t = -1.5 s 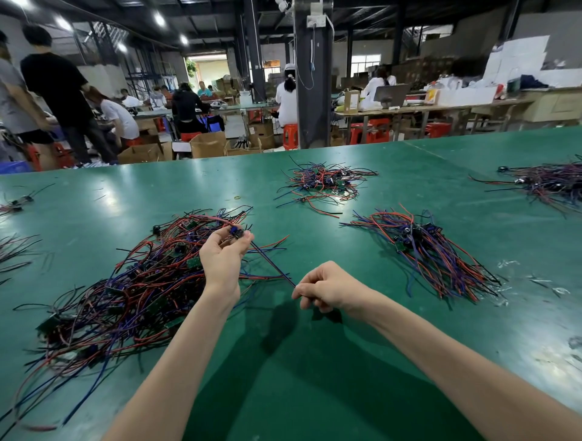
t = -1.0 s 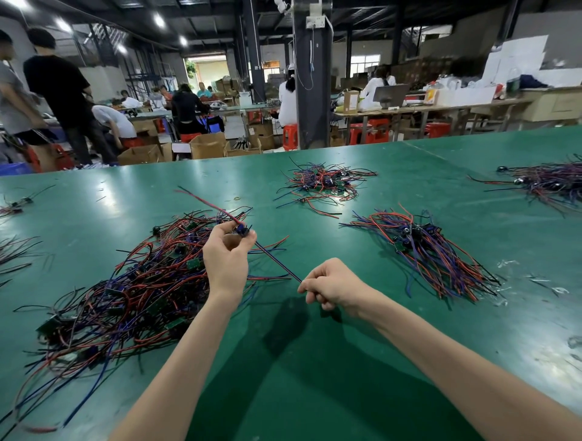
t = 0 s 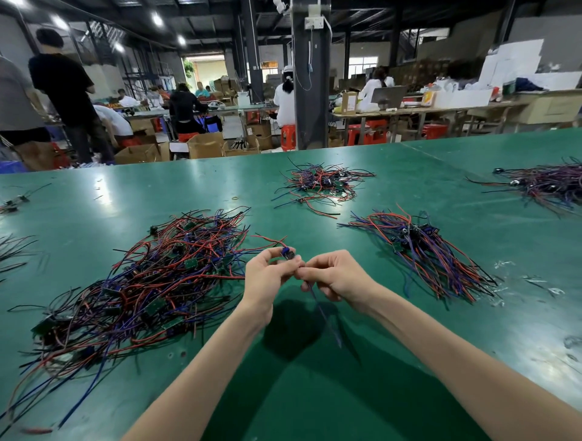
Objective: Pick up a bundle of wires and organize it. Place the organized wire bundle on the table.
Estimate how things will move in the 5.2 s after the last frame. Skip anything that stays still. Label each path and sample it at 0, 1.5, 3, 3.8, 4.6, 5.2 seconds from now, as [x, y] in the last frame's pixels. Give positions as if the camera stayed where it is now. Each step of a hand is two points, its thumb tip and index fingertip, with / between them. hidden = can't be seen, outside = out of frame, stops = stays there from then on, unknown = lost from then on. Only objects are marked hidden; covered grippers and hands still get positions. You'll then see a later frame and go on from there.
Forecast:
small circuit board with red, black and blue wires: [287, 253] [235, 235] [291, 253] [419, 232] hidden hidden
left hand: [298, 263]/[292, 253] [245, 237]/[234, 229] [302, 261]/[296, 249] [303, 265]/[308, 263] [290, 269]/[299, 265] [195, 275]/[203, 263]
right hand: [297, 273]/[299, 278] [293, 285]/[283, 289] [297, 275]/[302, 280] [433, 242]/[436, 246] [339, 273]/[339, 269] [334, 276]/[331, 277]

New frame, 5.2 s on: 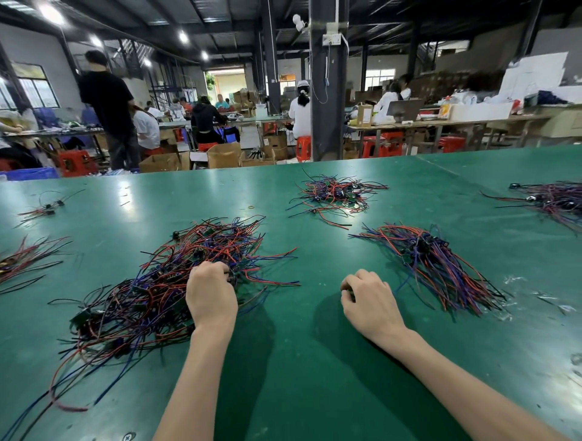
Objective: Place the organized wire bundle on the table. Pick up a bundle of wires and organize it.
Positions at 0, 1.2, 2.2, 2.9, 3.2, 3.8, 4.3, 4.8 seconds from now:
small circuit board with red, black and blue wires: [227, 275] [328, 287] [330, 279] [327, 294] [328, 307] [325, 307] [323, 299] [325, 304]
left hand: [214, 278]/[222, 267] [315, 283]/[322, 276] [333, 287]/[331, 275] [331, 287]/[338, 292] [334, 297]/[340, 297] [338, 292]/[341, 297] [332, 286]/[331, 293] [338, 291]/[335, 299]
right hand: [344, 285]/[342, 286] [330, 277]/[326, 277] [336, 273]/[335, 269] [331, 279]/[335, 279] [326, 288]/[330, 286] [330, 287]/[328, 285] [325, 276]/[326, 277] [336, 266]/[340, 268]

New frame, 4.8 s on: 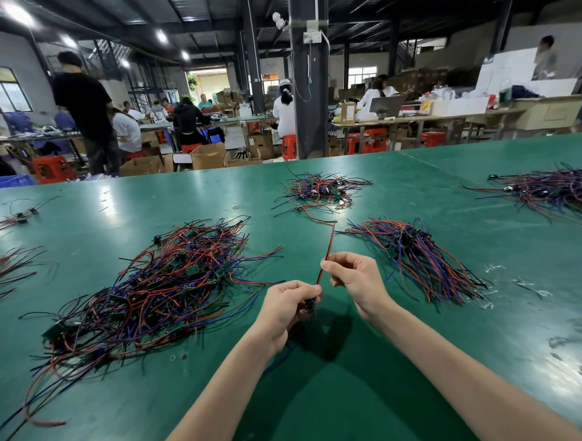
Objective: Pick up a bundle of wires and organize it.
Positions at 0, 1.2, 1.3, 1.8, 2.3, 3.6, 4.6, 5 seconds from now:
small circuit board with red, black and blue wires: [310, 303] [308, 306] [305, 306] [307, 306] [318, 311] [319, 310] [319, 305] [286, 281]
left hand: [323, 289]/[320, 297] [320, 293]/[324, 300] [315, 289]/[320, 297] [316, 291]/[319, 299] [332, 297]/[332, 305] [329, 296]/[329, 306] [329, 286]/[334, 294] [285, 261]/[291, 266]
right hand: [320, 264]/[324, 266] [327, 266]/[329, 269] [313, 279]/[315, 286] [309, 284]/[311, 284] [325, 259]/[331, 263] [323, 263]/[328, 268] [357, 235]/[342, 248] [284, 295]/[286, 304]

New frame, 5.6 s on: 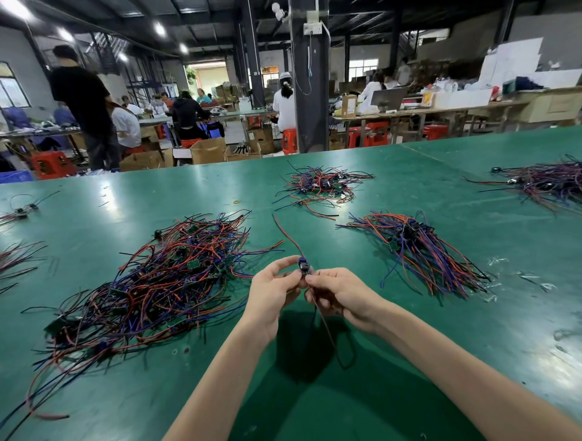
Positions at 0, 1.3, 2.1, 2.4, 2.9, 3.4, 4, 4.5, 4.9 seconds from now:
small circuit board with red, black and blue wires: [304, 266] [305, 264] [302, 266] [302, 260] [309, 265] [296, 256] [269, 247] [245, 246] [251, 245]
left hand: [301, 273]/[304, 260] [312, 271]/[319, 273] [311, 273]/[317, 275] [312, 271]/[313, 271] [316, 276]/[320, 279] [304, 263]/[308, 275] [275, 248]/[284, 257] [251, 241]/[260, 250] [259, 242]/[267, 252]
right hand: [304, 278]/[306, 288] [308, 278]/[314, 296] [307, 280]/[317, 300] [305, 277]/[315, 300] [310, 288]/[317, 309] [305, 275]/[304, 301] [305, 289]/[302, 305] [300, 288]/[322, 313] [308, 268]/[310, 308]

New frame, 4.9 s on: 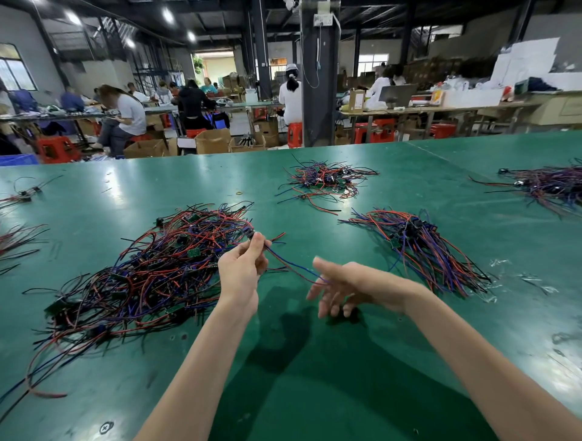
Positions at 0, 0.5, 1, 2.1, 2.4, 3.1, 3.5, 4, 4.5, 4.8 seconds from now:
small circuit board with red, black and blue wires: [251, 235] [295, 247] [244, 236] [300, 245] [288, 241] [247, 234] [250, 233] [299, 248] [299, 251] [265, 242]
left hand: [260, 233]/[267, 243] [303, 252]/[308, 263] [250, 234]/[258, 243] [309, 253]/[312, 264] [298, 248]/[300, 259] [257, 234]/[263, 246] [259, 236]/[266, 247] [307, 256]/[307, 266] [306, 255]/[308, 265] [274, 244]/[278, 254]
right hand: [308, 261]/[308, 300] [302, 269]/[306, 283] [294, 294]/[296, 303] [304, 268]/[303, 279] [302, 281]/[307, 287] [283, 308]/[288, 312] [277, 303]/[282, 309] [301, 271]/[307, 281] [302, 278]/[309, 284] [291, 301]/[300, 306]

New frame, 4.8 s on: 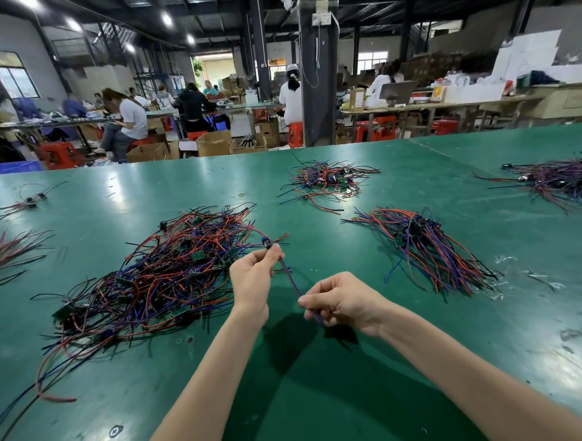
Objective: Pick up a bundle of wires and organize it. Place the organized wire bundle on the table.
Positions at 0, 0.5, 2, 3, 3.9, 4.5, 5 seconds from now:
small circuit board with red, black and blue wires: [268, 244] [255, 244] [374, 218] hidden hidden hidden hidden
small circuit board with red, black and blue wires: hidden hidden hidden hidden [243, 232] [249, 248] [249, 241]
left hand: [278, 245]/[281, 255] [265, 245]/[270, 255] [316, 256]/[323, 266] [302, 255]/[289, 269] [243, 226]/[240, 230] [242, 247]/[248, 244] [249, 243]/[247, 231]
right hand: [296, 302]/[305, 307] [288, 308]/[299, 308] [352, 198]/[352, 203] [349, 265]/[352, 265] stops

